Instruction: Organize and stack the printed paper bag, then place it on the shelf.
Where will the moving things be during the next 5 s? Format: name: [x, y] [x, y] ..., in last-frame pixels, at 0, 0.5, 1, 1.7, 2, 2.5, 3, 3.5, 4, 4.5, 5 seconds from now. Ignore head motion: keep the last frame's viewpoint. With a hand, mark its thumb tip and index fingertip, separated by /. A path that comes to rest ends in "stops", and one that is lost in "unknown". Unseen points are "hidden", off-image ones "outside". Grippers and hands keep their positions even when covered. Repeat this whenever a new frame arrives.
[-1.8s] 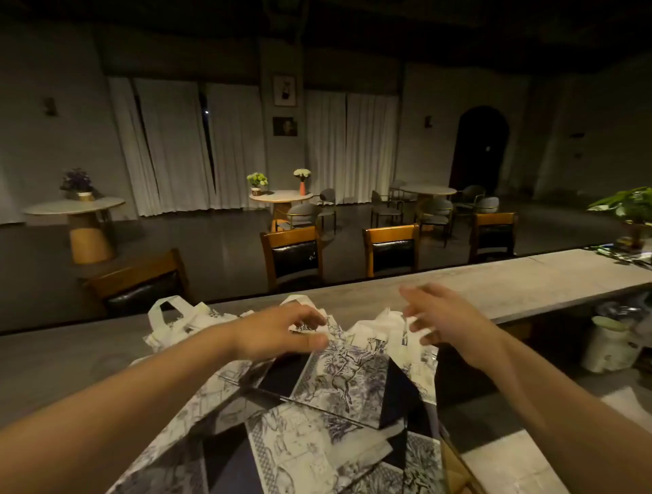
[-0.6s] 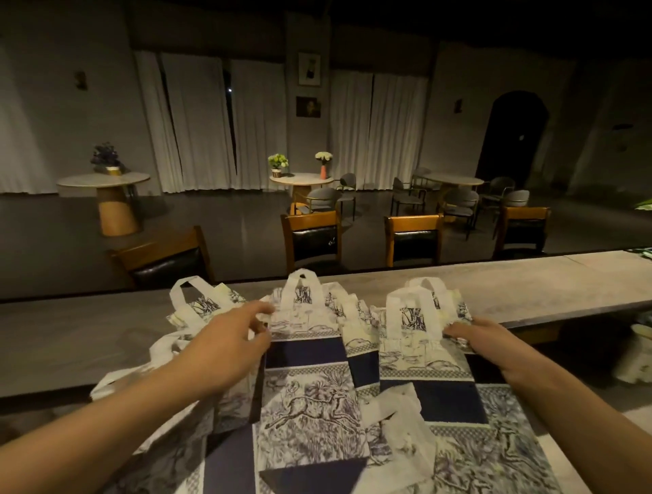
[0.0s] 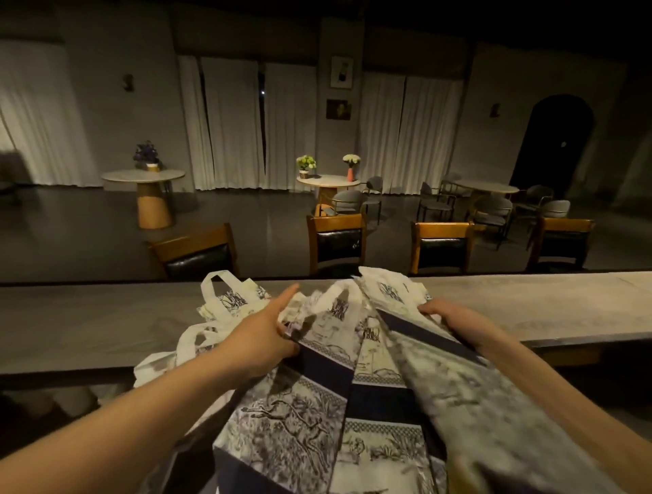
stack of blue and white printed bags: [301, 392] [320, 390] [298, 379] [221, 402] [224, 408] [174, 418] [211, 444] [182, 437] [195, 433] [203, 419] [44, 449]
left hand: [299, 345]/[302, 284] [299, 335]/[303, 346] [298, 326]/[277, 311] [243, 350]/[240, 321] [243, 358]/[242, 326] [215, 356]/[228, 286] [235, 347]/[242, 362] [155, 396]/[172, 350] [159, 393]/[178, 362] [175, 369]/[169, 341] outside/[21, 362]
right hand: [415, 305]/[412, 319] [352, 322]/[342, 318] [309, 339]/[317, 313] [364, 326]/[387, 327] [308, 432]/[320, 414] [352, 364]/[327, 357] [249, 320]/[232, 307] [304, 330]/[335, 319] [299, 344]/[295, 338] [198, 339]/[209, 320] outside/[25, 333]

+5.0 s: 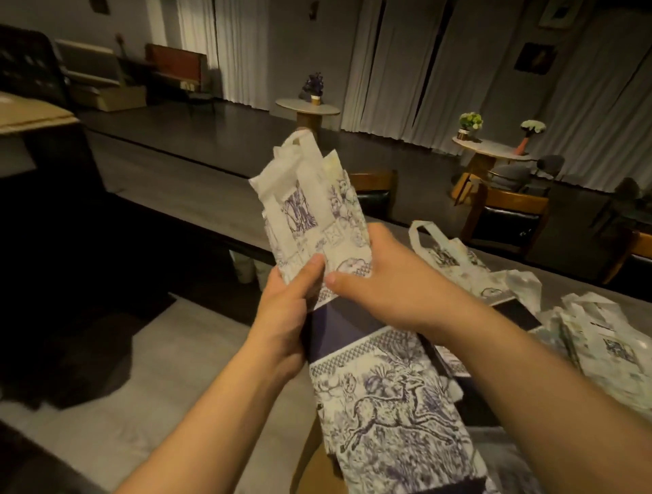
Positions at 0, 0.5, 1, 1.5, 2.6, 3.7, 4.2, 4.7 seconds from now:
stack of blue and white printed bags: [351, 331] [232, 354] [165, 364] [152, 364] [178, 371] [174, 368] [175, 337] [128, 312]
left hand: [318, 256]/[317, 250] [151, 303]/[194, 291] [105, 344]/[128, 325] [70, 301]/[92, 320] [141, 359]/[146, 344] [148, 339]/[142, 333] [146, 298]/[150, 307] [94, 276]/[99, 270]
right hand: [327, 273]/[342, 229] [187, 313]/[205, 292] [134, 348]/[137, 332] [160, 361]/[152, 344] [220, 388]/[238, 372] [187, 363]/[192, 358] [173, 345]/[172, 338] [122, 321]/[135, 314]

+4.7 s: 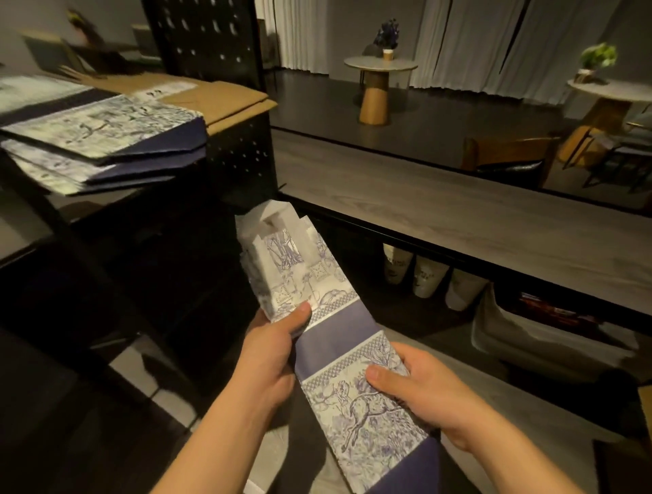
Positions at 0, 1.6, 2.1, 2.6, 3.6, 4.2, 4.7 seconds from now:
stack of blue and white printed bags: [336, 344] [438, 194] [325, 62] outside [137, 134] [137, 134] hidden
left hand: [314, 308]/[306, 296] [390, 158]/[373, 140] [259, 26]/[263, 13] outside outside outside outside
right hand: [362, 371]/[361, 355] [544, 235]/[520, 221] [422, 104]/[406, 111] [202, 42]/[203, 44] [83, 73]/[118, 98] outside outside

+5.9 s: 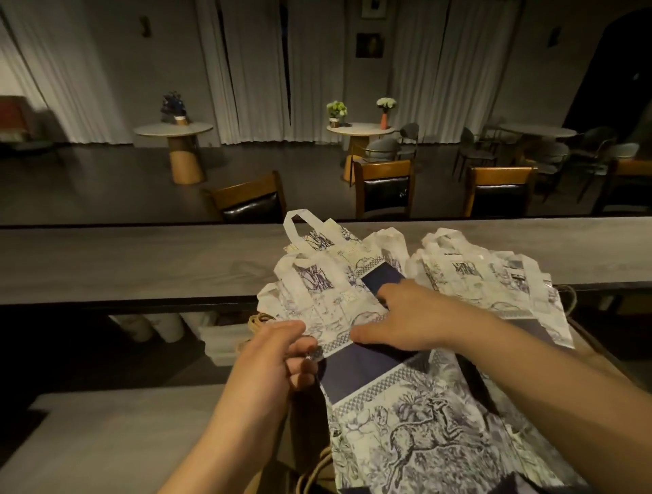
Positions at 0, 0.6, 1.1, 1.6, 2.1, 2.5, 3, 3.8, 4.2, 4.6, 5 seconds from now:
stack of blue and white printed bags: [372, 372] [358, 332] [375, 336] [376, 354] [373, 356] [367, 348] [341, 355] [296, 352] [254, 375] [215, 380] [178, 389]
left hand: [304, 324]/[309, 328] [306, 306]/[322, 301] [349, 305]/[351, 289] [357, 321]/[355, 306] [355, 324]/[363, 285] [358, 312]/[323, 256] [325, 313]/[298, 262] [280, 307]/[253, 259] [238, 331]/[211, 282] [202, 342]/[197, 302] [161, 353]/[162, 318]
right hand: [345, 333]/[378, 309] [349, 284]/[350, 273] [391, 259]/[393, 270] [449, 332]/[516, 284] [479, 261]/[483, 278] [380, 284]/[386, 278] [460, 322]/[539, 281] [412, 269]/[423, 270] [339, 302]/[361, 281] [343, 302]/[358, 279] [294, 271]/[295, 276]

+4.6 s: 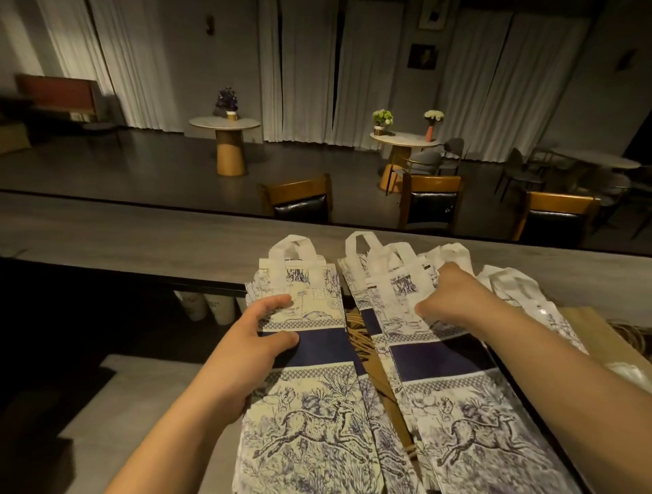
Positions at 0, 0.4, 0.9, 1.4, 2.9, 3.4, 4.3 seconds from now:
stack of blue and white printed bags: [308, 367] [272, 370] [226, 362] [111, 386] [142, 428] [131, 439] [125, 440]
left hand: [297, 329]/[296, 293] [258, 334]/[261, 303] [207, 331]/[180, 288] [53, 372]/[112, 361] [76, 443]/[87, 401] [63, 460]/[74, 424] [67, 453]/[83, 417]
right hand: [419, 312]/[434, 292] [382, 276]/[380, 281] [210, 295]/[253, 264] [95, 377]/[96, 350] [203, 442]/[218, 423] [196, 451]/[210, 434] [177, 455]/[188, 435]

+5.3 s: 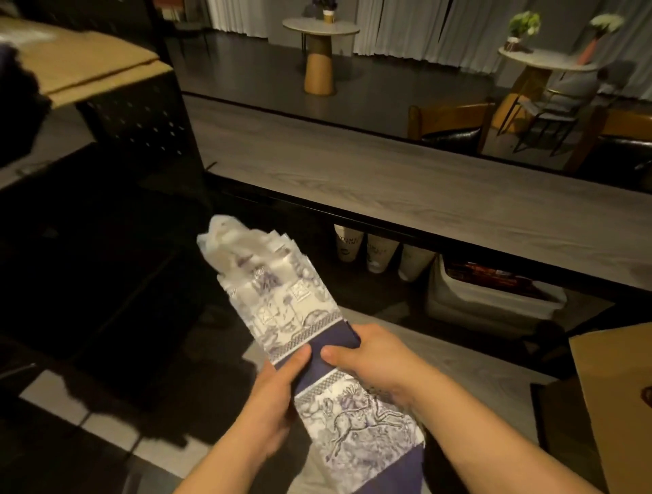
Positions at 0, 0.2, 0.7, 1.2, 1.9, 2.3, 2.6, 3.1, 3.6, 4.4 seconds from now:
stack of blue and white printed bags: [326, 362] [337, 345] [342, 327] [426, 311] hidden hidden hidden hidden hidden hidden
left hand: [307, 346]/[311, 339] [318, 318]/[318, 299] [316, 289]/[308, 259] [359, 266]/[346, 221] [298, 40]/[281, 12] unknown
right hand: [324, 350]/[322, 350] [335, 326]/[329, 318] [375, 295]/[360, 305] [468, 317]/[423, 322] [529, 258]/[489, 204] outside/[213, 2] outside outside outside outside

